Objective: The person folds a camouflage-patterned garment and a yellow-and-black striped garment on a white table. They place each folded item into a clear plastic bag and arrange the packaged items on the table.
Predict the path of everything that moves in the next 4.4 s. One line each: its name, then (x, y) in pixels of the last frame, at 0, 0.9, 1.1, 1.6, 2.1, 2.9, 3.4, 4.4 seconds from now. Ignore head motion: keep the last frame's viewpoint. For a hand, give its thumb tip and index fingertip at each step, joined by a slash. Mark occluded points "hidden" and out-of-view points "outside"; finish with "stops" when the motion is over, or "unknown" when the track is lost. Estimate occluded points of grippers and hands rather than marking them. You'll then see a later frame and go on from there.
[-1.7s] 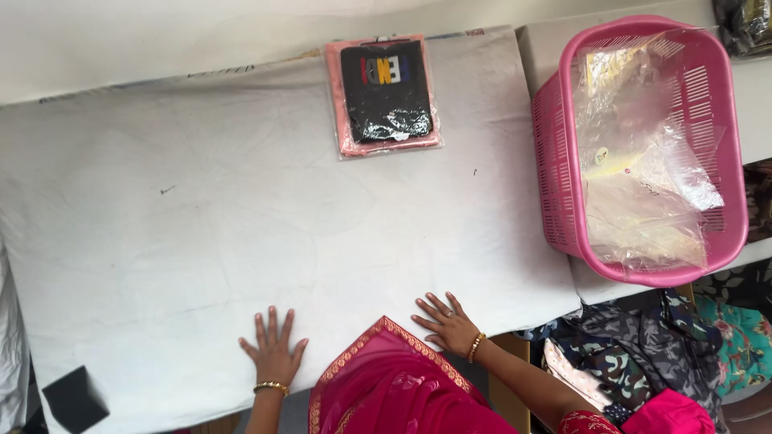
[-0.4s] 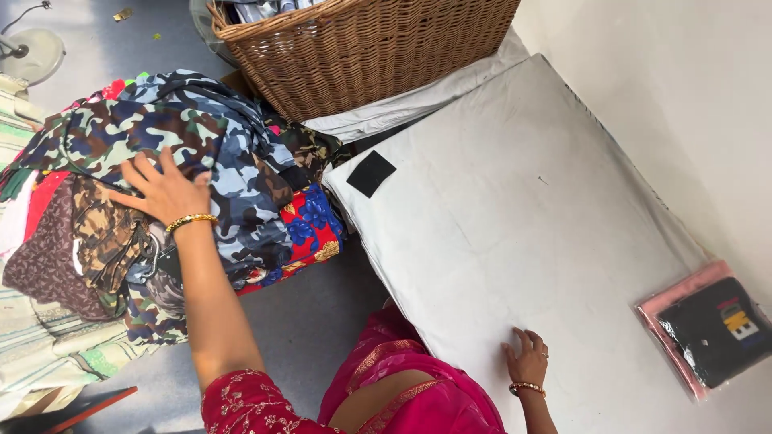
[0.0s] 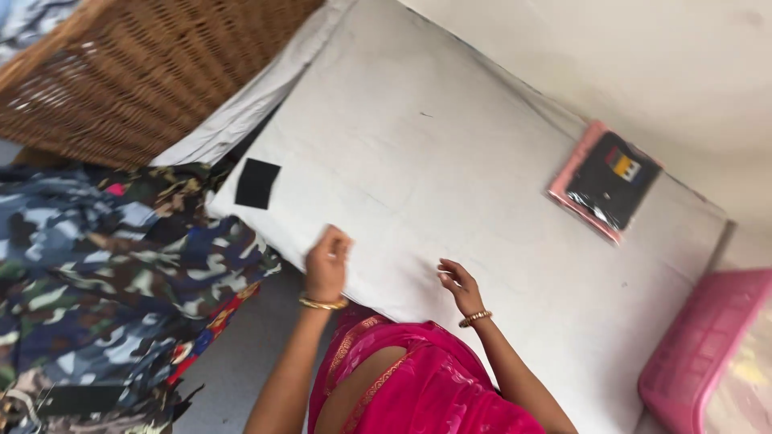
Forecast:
camouflage-patterned pants: (121, 295) (209, 283) (211, 280) (475, 260) (471, 256) (510, 273) (515, 244) (483, 258)
left hand: (343, 236)/(340, 243) (146, 220)/(177, 201) (253, 287)/(283, 278) (490, 344)/(501, 326) (442, 277)/(441, 275) (533, 249)/(533, 232) (468, 179)/(471, 177) (447, 221)/(449, 211)
right hand: (440, 275)/(440, 260) (466, 310)/(468, 293) (461, 304)/(463, 287) (532, 299)/(528, 283) (529, 257)/(554, 247) (528, 271)/(558, 241) (609, 288)/(608, 283) (557, 281)/(560, 274)

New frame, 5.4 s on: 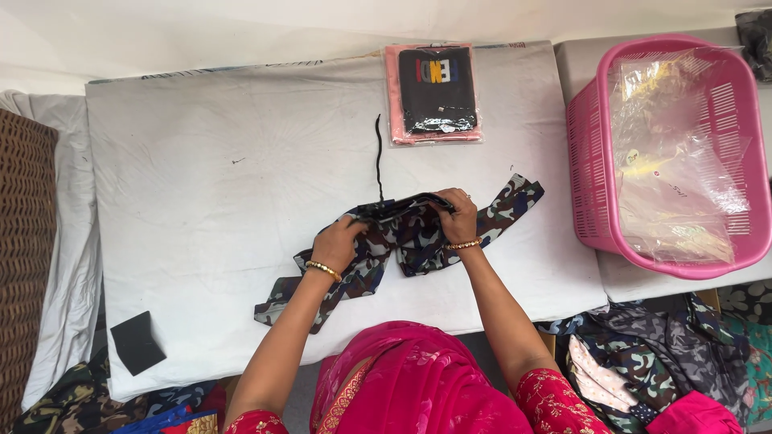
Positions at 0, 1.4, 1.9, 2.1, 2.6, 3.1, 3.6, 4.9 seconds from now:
camouflage-patterned pants: (392, 237) (385, 241) (378, 231) (373, 230) (367, 233) (382, 223) (377, 222) (375, 232)
left hand: (349, 239)/(368, 230) (355, 225)/(370, 211) (344, 206)/(354, 193) (335, 205)/(343, 192) (326, 208)/(331, 197) (320, 217)/(347, 210) (324, 215)/(346, 196) (346, 244)/(308, 197)
right hand: (431, 202)/(432, 196) (396, 210)/(394, 195) (354, 263)/(359, 225) (350, 295)/(355, 246) (367, 241)/(369, 220) (430, 160)/(435, 155) (414, 165)/(422, 163) (350, 237)/(352, 232)

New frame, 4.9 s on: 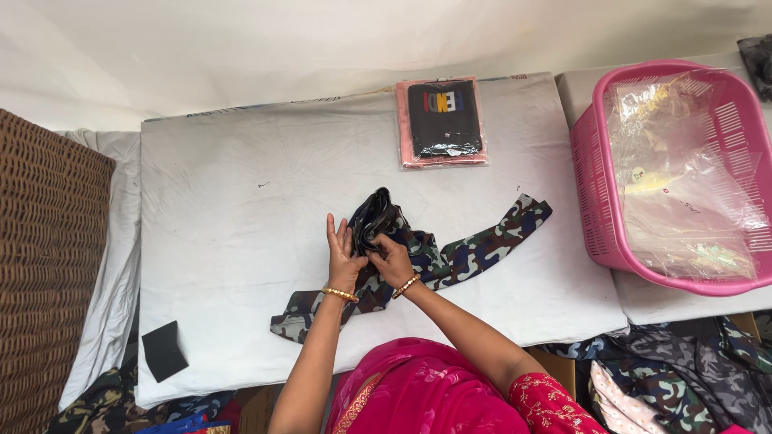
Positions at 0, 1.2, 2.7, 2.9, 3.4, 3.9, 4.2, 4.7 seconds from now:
camouflage-patterned pants: (392, 247) (378, 236) (382, 218) (375, 221) (373, 225) (370, 237) stops
left hand: (364, 258)/(331, 213) (362, 196)/(351, 162) (268, 234)/(257, 204) (248, 267)/(219, 256) (256, 262)/(250, 273) (239, 270)/(231, 281) (243, 275)/(239, 280) (242, 280)/(238, 282)
right hand: (368, 252)/(370, 247) (406, 247)/(410, 240) (433, 255)/(424, 250) (453, 259)/(449, 254) (502, 227)/(506, 222) (526, 232)/(524, 220) (480, 197)/(471, 183) (509, 205)/(503, 204)

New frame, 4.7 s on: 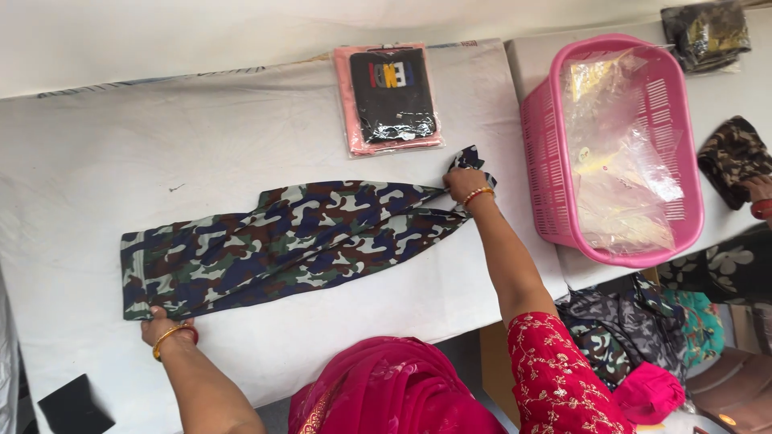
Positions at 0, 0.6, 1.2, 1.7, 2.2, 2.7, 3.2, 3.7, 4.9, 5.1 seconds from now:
camouflage-patterned pants: (308, 239) (305, 242) (308, 234) (312, 240) (314, 245) (270, 247) (282, 246) (273, 248) (278, 246) (281, 244)
left hand: (158, 306)/(152, 308) (163, 300)/(171, 305) (208, 297)/(179, 281) (240, 296)/(235, 287) (181, 296)/(186, 306) (90, 339)/(109, 317) (248, 297)/(239, 282) (233, 276)/(236, 269) (240, 299)/(236, 307) (242, 296)/(234, 311)
right hand: (455, 190)/(448, 189) (481, 218)/(482, 205) (474, 187)/(468, 186) (491, 215)/(492, 209) (484, 207)/(503, 225) (454, 206)/(450, 211) (473, 184)/(475, 184) (475, 175)/(480, 167) (461, 204)/(470, 209) (459, 201)/(469, 212)

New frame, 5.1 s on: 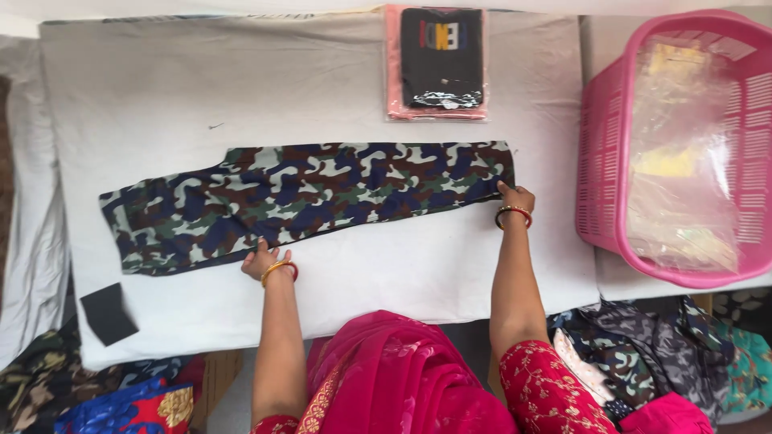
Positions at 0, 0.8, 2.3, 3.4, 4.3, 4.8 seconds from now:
camouflage-patterned pants: (308, 195) (298, 198) (347, 189) (332, 187) (326, 185) (340, 183)
left hand: (264, 240)/(255, 253) (276, 250)/(256, 238) (269, 258)/(261, 254) (191, 255)/(194, 265) (200, 253)/(203, 259) (192, 249)/(198, 252)
right hand: (497, 183)/(506, 195) (486, 192)/(496, 200) (546, 176)/(561, 171) (441, 201)/(437, 196) (542, 175)/(537, 186) (531, 169)/(552, 171)

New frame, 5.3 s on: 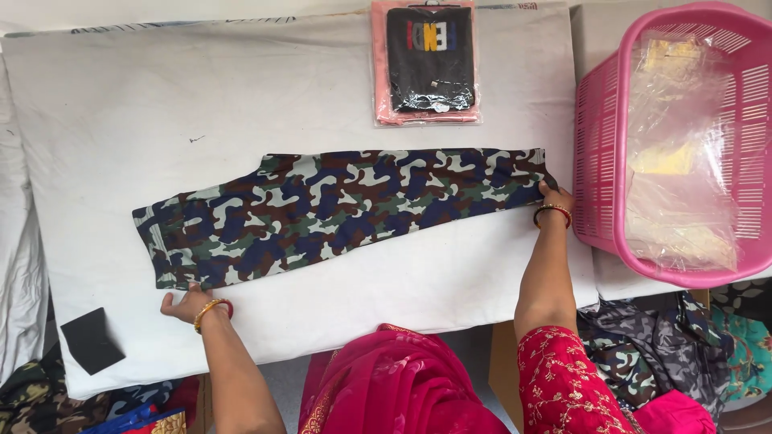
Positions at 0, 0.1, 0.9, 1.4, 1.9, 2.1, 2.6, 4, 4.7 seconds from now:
camouflage-patterned pants: (338, 207) (338, 207) (294, 215) (264, 223) (262, 221) (262, 221) (367, 222) (370, 220) (390, 205)
left hand: (186, 289)/(173, 289) (194, 285)/(174, 284) (283, 224)/(282, 219) (201, 239)/(192, 226) (186, 242)/(176, 233) (193, 243)/(182, 233) (300, 231)/(294, 220) (477, 219)/(476, 204) (419, 209)/(411, 188)
right hand: (543, 179)/(551, 182) (538, 175)/(544, 180) (389, 232)/(391, 217) (371, 214)/(384, 194) (353, 211)/(367, 196) (351, 208)/(361, 204) (456, 224)/(461, 224) (375, 278)/(371, 258) (486, 223)/(497, 207)

